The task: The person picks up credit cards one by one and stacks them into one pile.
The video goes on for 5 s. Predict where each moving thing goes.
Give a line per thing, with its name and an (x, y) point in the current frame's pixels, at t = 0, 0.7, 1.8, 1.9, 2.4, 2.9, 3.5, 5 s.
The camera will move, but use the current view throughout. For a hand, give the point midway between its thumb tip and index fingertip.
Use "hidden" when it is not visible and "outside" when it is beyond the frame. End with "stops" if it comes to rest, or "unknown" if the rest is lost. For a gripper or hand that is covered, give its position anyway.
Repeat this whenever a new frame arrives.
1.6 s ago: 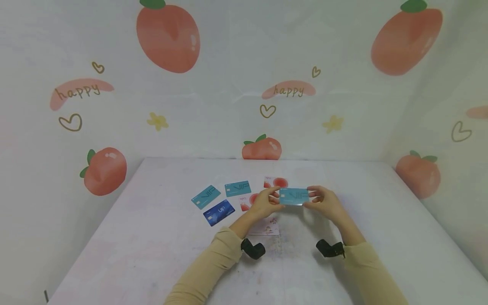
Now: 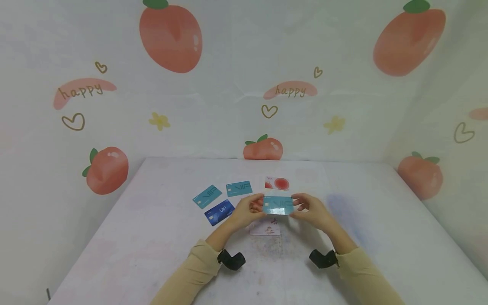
teal VIP card: (278, 205) (269, 211) (264, 217) (264, 218) (264, 221) (264, 223) stops
left hand: (263, 206) (255, 212) (249, 219) (249, 219) (249, 224) (249, 225) (249, 227) (250, 229)
right hand: (290, 207) (281, 212) (275, 220) (276, 220) (276, 224) (276, 226) stops

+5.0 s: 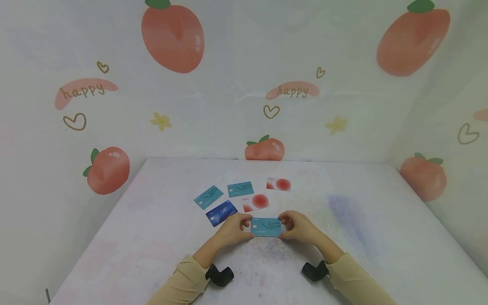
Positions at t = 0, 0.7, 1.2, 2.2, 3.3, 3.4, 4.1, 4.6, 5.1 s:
left hand: (251, 230) (251, 229) (251, 229) (250, 224) (264, 192) (265, 190) (267, 183) stops
right hand: (278, 230) (277, 231) (277, 231) (278, 220) (287, 194) (287, 192) (288, 187) stops

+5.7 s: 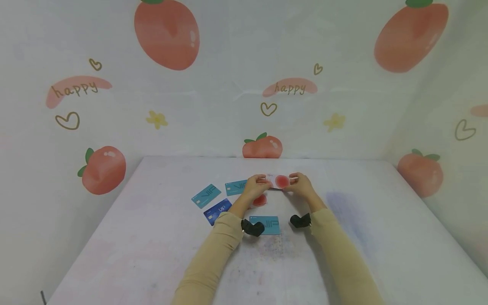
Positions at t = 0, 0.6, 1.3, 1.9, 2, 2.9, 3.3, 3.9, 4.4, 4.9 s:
white card with red circles: (278, 181) (277, 184) (277, 186) (275, 188) (274, 188) (270, 191) (268, 194) (265, 196) (264, 200) (264, 202)
left hand: (267, 181) (265, 186) (264, 186) (262, 189) (261, 189) (257, 193) (254, 196) (251, 198) (249, 202) (250, 205)
right hand: (285, 183) (285, 185) (286, 187) (285, 189) (285, 189) (281, 193) (279, 195) (276, 198) (275, 201) (275, 205)

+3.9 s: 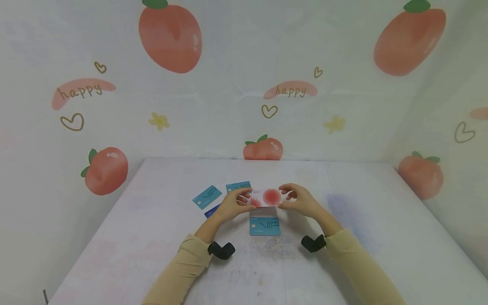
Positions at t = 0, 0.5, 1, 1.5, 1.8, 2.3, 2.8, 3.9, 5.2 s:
white card with red circles: (266, 197) (264, 201) (265, 203) (264, 207) (264, 210) (264, 213) (264, 215) (265, 219) (265, 224)
left hand: (252, 199) (250, 203) (250, 206) (250, 209) (251, 211) (250, 215) (251, 217) (250, 221) (250, 228)
right hand: (276, 199) (275, 202) (276, 206) (276, 209) (276, 211) (276, 215) (276, 217) (276, 222) (276, 227)

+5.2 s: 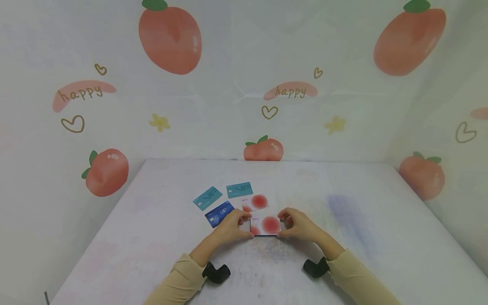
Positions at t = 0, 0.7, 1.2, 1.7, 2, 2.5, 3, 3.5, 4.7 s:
left hand: (251, 229) (250, 229) (251, 230) (251, 230) (251, 229) (250, 230) (251, 229) (251, 229) (240, 212)
right hand: (276, 228) (276, 230) (276, 230) (276, 230) (276, 230) (276, 230) (276, 230) (276, 230) (272, 210)

